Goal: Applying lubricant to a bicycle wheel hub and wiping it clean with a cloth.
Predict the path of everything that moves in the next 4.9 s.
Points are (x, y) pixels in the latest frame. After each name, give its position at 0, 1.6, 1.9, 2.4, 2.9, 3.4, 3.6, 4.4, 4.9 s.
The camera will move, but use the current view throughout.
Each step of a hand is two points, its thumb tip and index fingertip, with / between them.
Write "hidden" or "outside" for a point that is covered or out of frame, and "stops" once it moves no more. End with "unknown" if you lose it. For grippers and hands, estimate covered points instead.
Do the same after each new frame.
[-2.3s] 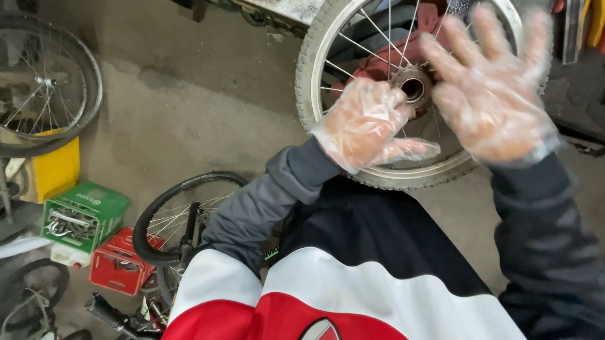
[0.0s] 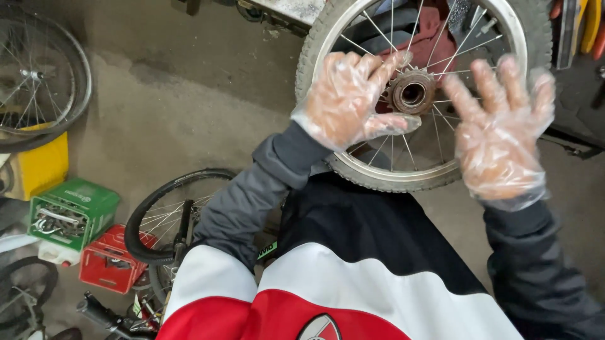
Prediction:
rusty freewheel sprocket: (412, 93) (413, 93) (411, 97) (412, 95) (408, 90) (417, 89) (411, 80) (430, 41) (433, 23)
left hand: (414, 133)/(402, 52) (401, 147)/(386, 106) (350, 113)/(339, 80) (413, 151)/(384, 99) (350, 120)/(345, 102) (218, 171)/(208, 165) (211, 216)/(199, 211) (257, 295)/(245, 292) (254, 297)/(243, 295)
right hand: (491, 129)/(489, 70) (547, 133)/(535, 4) (486, 87)/(470, 57) (437, 110)/(460, 71) (379, 107)/(442, 81) (444, 105)/(406, 79) (393, 105)/(453, 82) (446, 56)/(396, 34) (458, 24)/(419, 29)

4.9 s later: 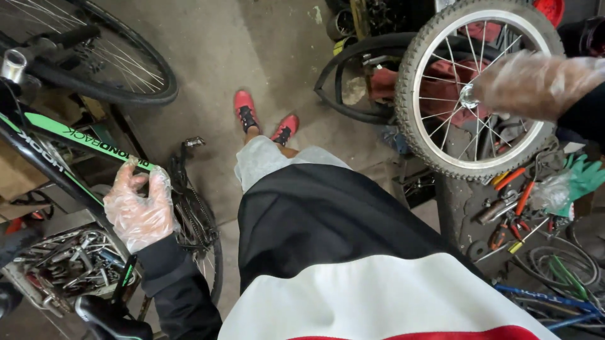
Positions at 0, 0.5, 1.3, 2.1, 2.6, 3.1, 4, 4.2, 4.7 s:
left hand: (154, 172)/(135, 161) (143, 178)/(123, 168) (149, 178)/(127, 167) (155, 175)/(134, 163) (158, 174)/(136, 163) (161, 175)/(139, 164) (162, 172)/(139, 160) stops
right hand: (506, 103)/(479, 91) (498, 115)/(499, 83) (516, 105)/(500, 89) (480, 102)/(491, 56) unknown

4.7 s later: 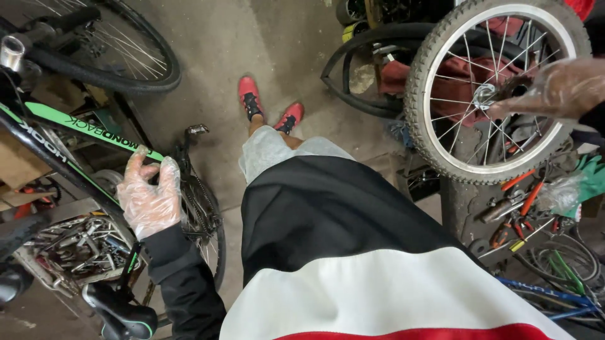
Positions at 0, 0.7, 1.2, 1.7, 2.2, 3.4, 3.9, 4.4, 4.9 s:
rusty freewheel sprocket: (515, 94) (513, 96) (507, 98) (510, 102) hidden (468, 82) (468, 80) (471, 80) (479, 81)
left hand: (166, 163)/(142, 150) (163, 163)/(139, 151) (165, 161)/(141, 149) (168, 159)/(144, 146) (169, 155)/(144, 141) (462, 59)/(467, 60) (463, 49)/(457, 55) (447, 97)/(433, 79) (479, 61)/(479, 56)
right hand: (542, 98)/(498, 105) (517, 110)/(495, 88) (487, 102)/(513, 121) (510, 131)/(506, 109) (509, 118)/(491, 98) (324, 234)/(330, 245) (302, 224)/(301, 236) (338, 223)/(345, 230) (483, 112)/(456, 128)

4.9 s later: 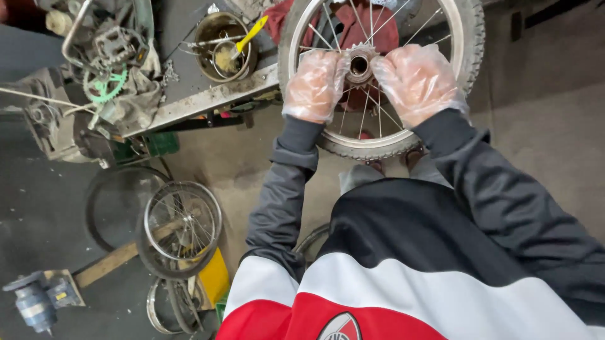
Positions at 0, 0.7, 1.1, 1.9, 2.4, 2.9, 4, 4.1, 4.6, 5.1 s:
rusty freewheel sprocket: (359, 65) (363, 64) (365, 62) (364, 61) (366, 65) (371, 67) (376, 67) (376, 70) (373, 68) (368, 66)
left hand: (343, 64)/(339, 58) (344, 68)/(343, 87) (352, 76)/(352, 97) (330, 67)/(336, 52) (352, 75)/(342, 101) (351, 70)/(352, 63) (348, 59)/(356, 47) (361, 61)/(365, 42) (357, 75)/(355, 69) (356, 79)/(351, 98)
right hand: (390, 62)/(405, 88) (376, 49)/(401, 66) (372, 39)/(395, 51) (369, 38)/(408, 53) (362, 35)/(382, 46) (384, 43)/(399, 67) (390, 47)/(417, 63) (400, 51)/(416, 72) (375, 44)/(404, 57) unknown

